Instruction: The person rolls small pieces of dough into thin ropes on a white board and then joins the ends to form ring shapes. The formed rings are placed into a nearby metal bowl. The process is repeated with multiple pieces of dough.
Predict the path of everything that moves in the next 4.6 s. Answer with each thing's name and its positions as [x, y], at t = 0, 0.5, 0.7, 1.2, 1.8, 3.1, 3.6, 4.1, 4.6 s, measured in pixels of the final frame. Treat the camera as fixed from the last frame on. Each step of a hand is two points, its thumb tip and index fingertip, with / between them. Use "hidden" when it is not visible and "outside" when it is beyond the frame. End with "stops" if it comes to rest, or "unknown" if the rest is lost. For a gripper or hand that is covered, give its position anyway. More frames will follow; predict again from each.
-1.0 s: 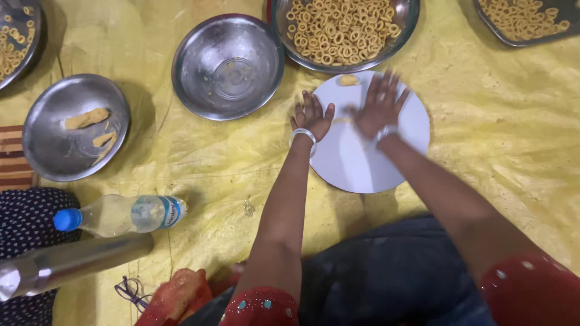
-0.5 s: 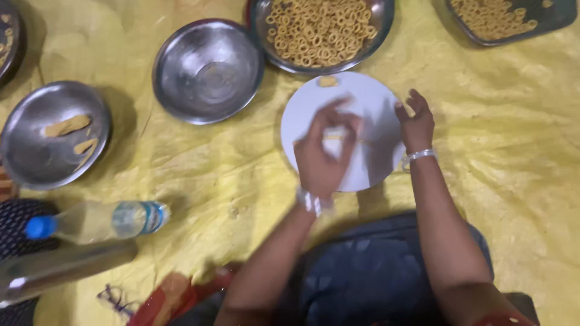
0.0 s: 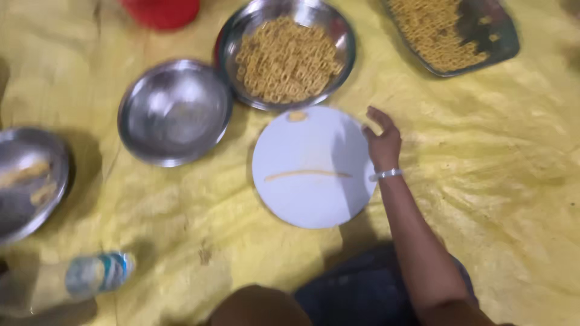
thin dough rope: [308, 171] [308, 171] [308, 171] [350, 127] [345, 114] [367, 103] [372, 108] [357, 101] [368, 123]
left hand: [422, 281]/[434, 273] [472, 236]/[483, 228] [457, 186]/[462, 180] [298, 146]/[305, 140] [380, 126]/[357, 86] [386, 147]/[375, 112] [392, 160]/[381, 121] [344, 105]/[321, 71] [356, 146]/[331, 117]
right hand: [370, 116]/[382, 96] [393, 61]/[402, 36] [400, 75]/[409, 55] [367, 143]/[364, 136] [389, 96]/[402, 78] [386, 95]/[408, 79] [392, 91]/[416, 79] [393, 92]/[417, 82] [387, 98]/[410, 82]

